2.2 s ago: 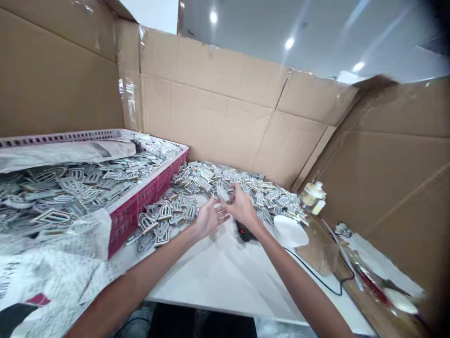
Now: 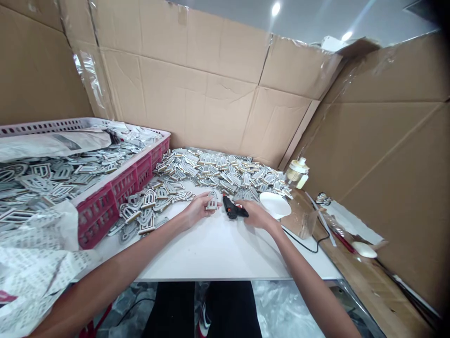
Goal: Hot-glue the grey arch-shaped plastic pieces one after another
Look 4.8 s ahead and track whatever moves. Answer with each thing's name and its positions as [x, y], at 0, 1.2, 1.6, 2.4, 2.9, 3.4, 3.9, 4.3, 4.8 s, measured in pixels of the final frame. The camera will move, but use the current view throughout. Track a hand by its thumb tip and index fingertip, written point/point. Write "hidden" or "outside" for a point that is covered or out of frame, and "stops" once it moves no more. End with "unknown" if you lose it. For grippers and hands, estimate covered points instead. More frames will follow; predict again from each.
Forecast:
black hot glue gun: [233, 209] [246, 211] [262, 212] [262, 212] [262, 212] [262, 212] [262, 212] [262, 212] [247, 215]
grey arch-shaped plastic piece: [212, 203] [203, 199] [207, 199] [208, 201] [211, 202] stops
left hand: [214, 198]/[216, 195] [205, 198]/[202, 194] [209, 198]/[207, 194] [211, 199]/[208, 195] [213, 197]/[212, 197] [211, 193]/[217, 197] stops
right hand: [250, 219]/[234, 203] [248, 215]/[243, 205] [268, 188]/[264, 186] [273, 202]/[272, 200] [254, 190]/[246, 187] [217, 200]/[214, 197] [212, 207]/[210, 192] [227, 209]/[226, 196] [265, 226]/[248, 213]

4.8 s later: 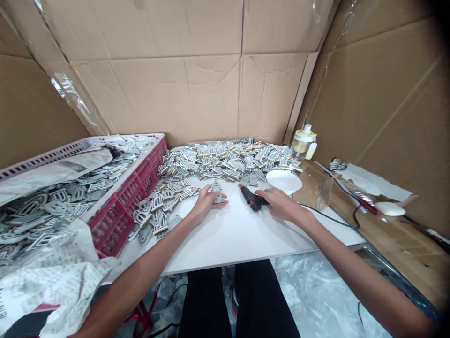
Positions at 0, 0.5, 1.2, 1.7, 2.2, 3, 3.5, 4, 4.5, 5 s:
black hot glue gun: [252, 198] [238, 185] [234, 193] [234, 192] [241, 185] [237, 194] [236, 194] [238, 194] [238, 193] [235, 202]
grey arch-shaped plastic piece: [217, 192] [215, 191] [216, 194] [217, 195] [221, 195] [213, 187] [214, 188] [215, 187] [215, 187] [207, 177]
left hand: [222, 190]/[219, 189] [221, 188]/[217, 187] [223, 189]/[219, 190] [223, 189]/[220, 190] [224, 195]/[225, 195] [216, 185]/[214, 182] [218, 186]/[217, 184] [219, 187]/[217, 185] [219, 187]/[218, 185] [212, 179]/[210, 174]
right hand: [275, 205]/[256, 196] [243, 193]/[242, 190] [242, 200]/[244, 200] [242, 200]/[244, 200] [248, 193]/[245, 187] [245, 200]/[244, 200] [245, 200]/[246, 201] [246, 200]/[248, 200] [245, 201]/[248, 199] [242, 208]/[244, 205]

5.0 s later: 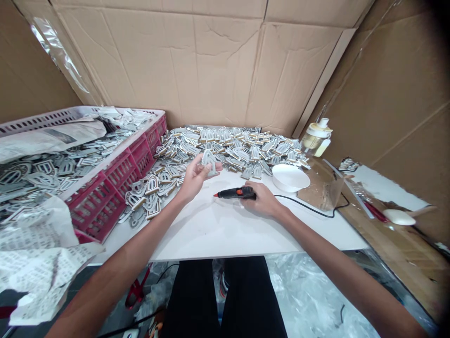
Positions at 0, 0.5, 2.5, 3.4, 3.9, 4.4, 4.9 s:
grey arch-shaped plastic piece: hidden hidden hidden hidden [204, 180] [205, 180] [199, 171]
left hand: [215, 166]/[213, 160] [209, 165]/[207, 164] [214, 172]/[220, 174] [219, 180]/[224, 177] [206, 170]/[204, 161] [207, 184]/[207, 176] [201, 170]/[202, 167]
right hand: [243, 201]/[245, 198] [243, 200]/[239, 186] [175, 175]/[168, 168] [208, 168]/[200, 157] [247, 153]/[247, 153] [296, 168]/[290, 164] [280, 180]/[279, 176]

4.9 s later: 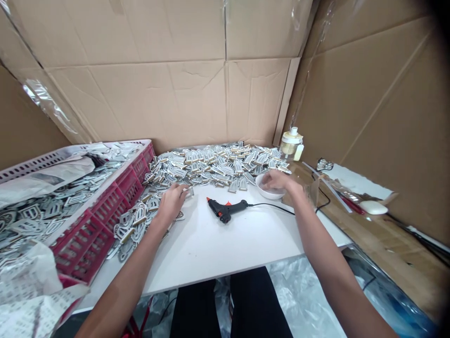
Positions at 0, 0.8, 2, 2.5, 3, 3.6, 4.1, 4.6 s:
black hot glue gun: [223, 210] [223, 210] [223, 210] [223, 210] [223, 210] [223, 210] [226, 188] [227, 195]
grey arch-shaped plastic piece: [187, 192] [195, 190] [206, 200] [206, 200] [202, 197] [199, 197] [203, 201] [204, 203]
left hand: [188, 192]/[189, 188] [192, 185]/[188, 186] [202, 189]/[212, 191] [207, 194]/[211, 191] [204, 192]/[207, 187] [201, 191]/[204, 187] [207, 196]/[207, 195] [207, 198]/[208, 198]
right hand: [265, 188]/[264, 185] [267, 180]/[264, 179] [207, 195]/[202, 195] [206, 199]/[205, 189] [222, 195]/[230, 197] [231, 213]/[224, 205] [224, 197]/[229, 198] [231, 203]/[230, 199]

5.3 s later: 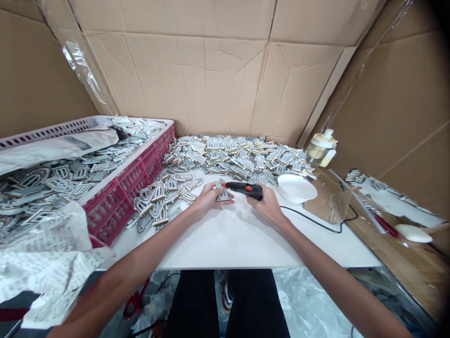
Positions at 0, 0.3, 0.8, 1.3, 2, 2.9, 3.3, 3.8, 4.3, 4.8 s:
black hot glue gun: [245, 190] [244, 190] [244, 190] [250, 184] [247, 191] [245, 191] [245, 191] [245, 190] [239, 200] [233, 206]
grey arch-shaped plastic piece: [222, 192] [222, 191] [222, 191] [227, 196] [211, 175] [219, 180] [220, 180] [221, 180] [211, 175] [214, 179]
left hand: [226, 188]/[228, 188] [227, 188]/[228, 187] [227, 188]/[228, 188] [232, 193]/[232, 194] [215, 172]/[216, 172] [225, 181]/[225, 182] [227, 182]/[226, 184] [227, 184]/[227, 185] [215, 172]/[216, 171] [211, 170]/[215, 174]
right hand: [250, 198]/[251, 196] [249, 199]/[251, 197] [249, 199]/[250, 198] [253, 194]/[251, 190] [256, 202]/[248, 199] [253, 200]/[251, 198] [253, 200]/[254, 199] [252, 200]/[250, 200] [246, 211]/[240, 200] [232, 194]/[230, 180]

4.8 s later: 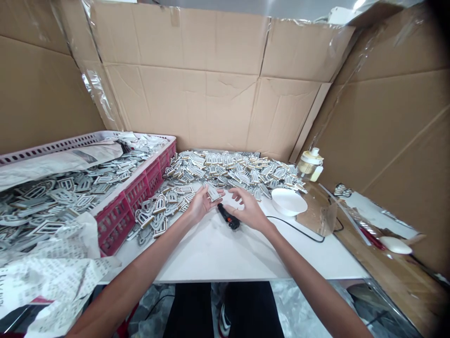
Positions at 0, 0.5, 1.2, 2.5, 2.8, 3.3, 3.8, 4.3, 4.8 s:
grey arch-shaped plastic piece: hidden hidden hidden [181, 183] [202, 172] [218, 184] [219, 184] [215, 189] [221, 195]
left hand: [210, 184]/[213, 187] [213, 187]/[212, 184] [213, 186]/[211, 184] [221, 199]/[223, 196] [216, 201]/[221, 187] [218, 191]/[216, 192] [221, 197]/[220, 192] [219, 203]/[222, 200] [221, 206]/[230, 199]
right hand: [229, 206]/[227, 194] [213, 201]/[213, 183] [240, 146]/[247, 140] [174, 188]/[176, 185] [200, 165]/[196, 160] [245, 183]/[242, 183] [288, 204]/[283, 197] [289, 200]/[284, 197] [294, 197]/[285, 195]

